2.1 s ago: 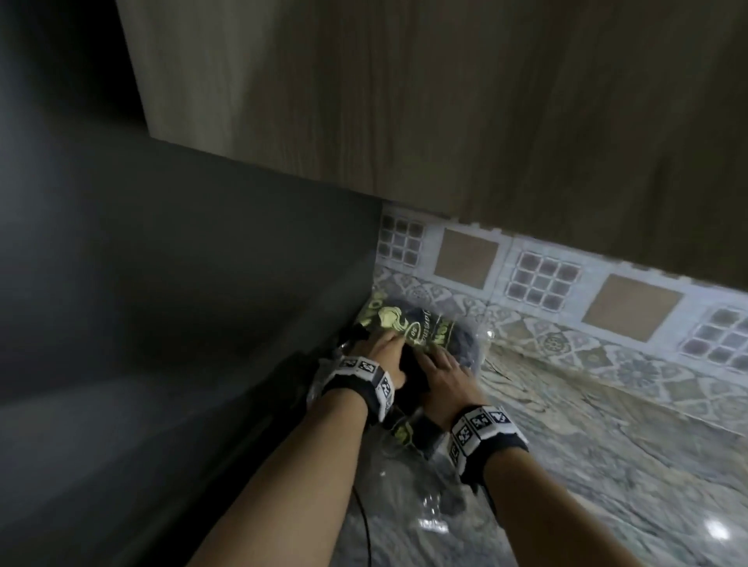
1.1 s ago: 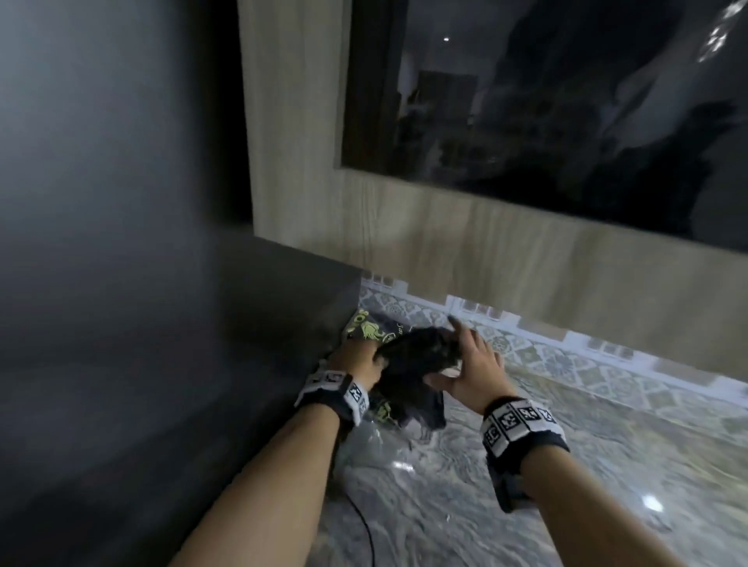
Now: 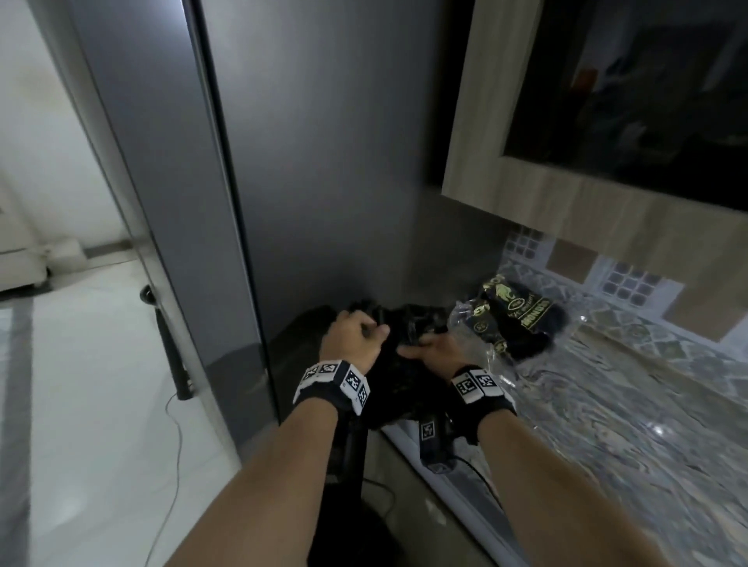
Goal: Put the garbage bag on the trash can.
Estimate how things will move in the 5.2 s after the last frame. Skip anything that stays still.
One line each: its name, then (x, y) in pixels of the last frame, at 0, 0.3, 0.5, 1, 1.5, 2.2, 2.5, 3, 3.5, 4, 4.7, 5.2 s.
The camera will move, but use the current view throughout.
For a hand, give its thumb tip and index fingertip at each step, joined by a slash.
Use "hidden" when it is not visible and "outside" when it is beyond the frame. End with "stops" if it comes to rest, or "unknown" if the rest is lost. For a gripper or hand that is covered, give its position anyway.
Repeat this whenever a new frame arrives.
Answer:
black garbage bag: (400, 362) (391, 395) (391, 397) (383, 396) (360, 432) (351, 498) (349, 536) (348, 558) outside outside outside outside
left hand: (390, 331)/(376, 329) (400, 375)/(396, 369) (369, 389)/(377, 376) (388, 417)/(369, 360) (315, 390)/(323, 371) (323, 491)/(324, 480) (322, 526)/(326, 514) (320, 544)/(323, 537) outside/(361, 540) outside/(329, 564) (313, 551)/(318, 547) (317, 550)/(317, 554)
right hand: (400, 352)/(410, 357) (379, 378)/(377, 372) (371, 366)/(375, 379) (384, 369)/(384, 380) (411, 402)/(417, 405) (385, 494)/(384, 490) (385, 530)/(384, 526) (377, 547)/(384, 552) (382, 564)/outside (392, 550)/(392, 560) (383, 539)/(386, 551) (382, 553)/(386, 564)

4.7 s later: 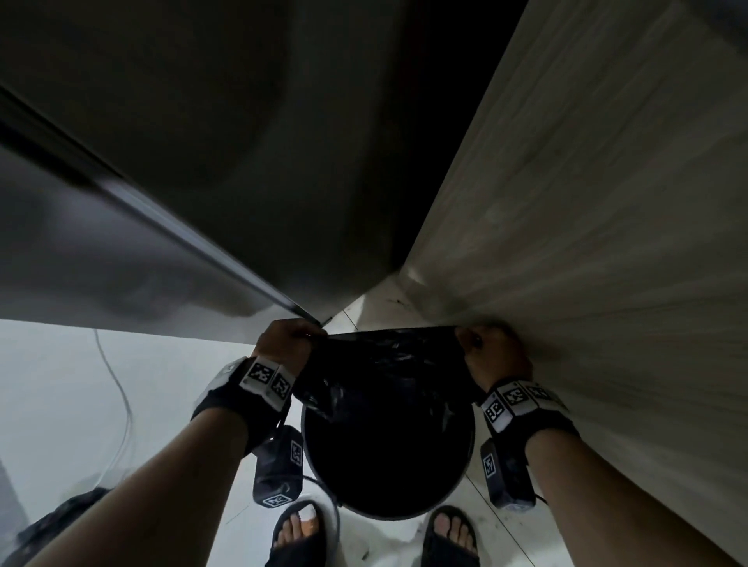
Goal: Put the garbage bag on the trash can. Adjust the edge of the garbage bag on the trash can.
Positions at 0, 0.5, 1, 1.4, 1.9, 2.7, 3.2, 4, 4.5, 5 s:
black garbage bag: (388, 380) (381, 376) (386, 403) (392, 440) (377, 366) (368, 437) (361, 398) (388, 383) (388, 384) (386, 397)
round black trash can: (388, 438) (388, 438) (388, 438) (393, 470) (380, 387) (380, 419) stops
left hand: (320, 344)/(328, 341) (327, 344)/(328, 349) (318, 373)/(321, 375) (303, 455)/(317, 443) (299, 418)/(293, 410) outside/(331, 532) (303, 507)/(315, 501) (316, 402)/(314, 379) (339, 351)/(317, 327) (364, 322)/(362, 296)
right hand: (461, 329)/(462, 345) (451, 344)/(457, 358) (457, 364)/(451, 352) (458, 436)/(455, 429) (479, 402)/(469, 402) (457, 485)/(444, 455) (445, 478)/(439, 469) (485, 399)/(484, 377) (434, 356)/(457, 331) (406, 318)/(420, 316)

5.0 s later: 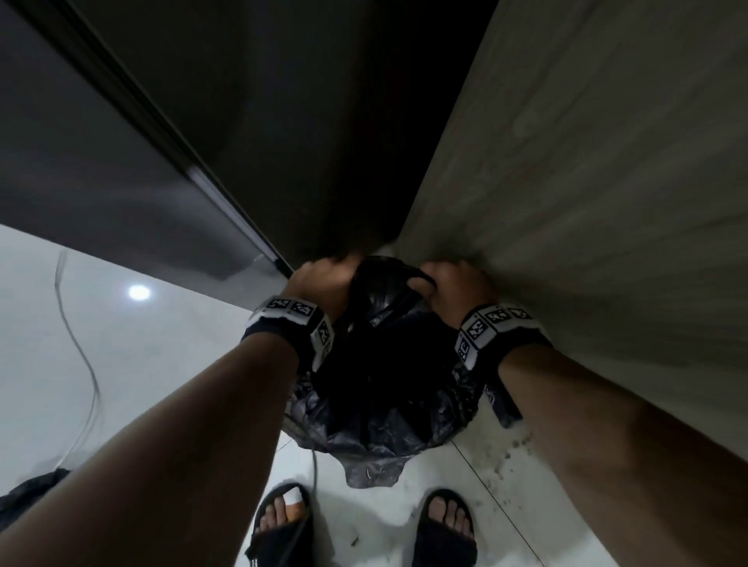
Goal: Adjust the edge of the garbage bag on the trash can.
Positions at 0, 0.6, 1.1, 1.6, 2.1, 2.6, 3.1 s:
black garbage bag: (383, 365) (369, 368) (367, 369) (371, 359) (373, 371) (380, 369) (384, 317)
round black trash can: (383, 372) (383, 372) (383, 372) (383, 372) (377, 388) (381, 384) (384, 324)
left hand: (361, 278)/(359, 252) (323, 399)/(285, 324) (291, 457)/(269, 437) (323, 449)/(316, 442) (316, 347)/(283, 342) (299, 348)/(301, 322) (299, 304)/(301, 253)
right hand: (408, 276)/(424, 276) (447, 361)/(470, 336) (454, 448)/(448, 438) (422, 455)/(422, 446) (456, 360)/(457, 345) (470, 352)/(456, 340) (465, 312)/(463, 262)

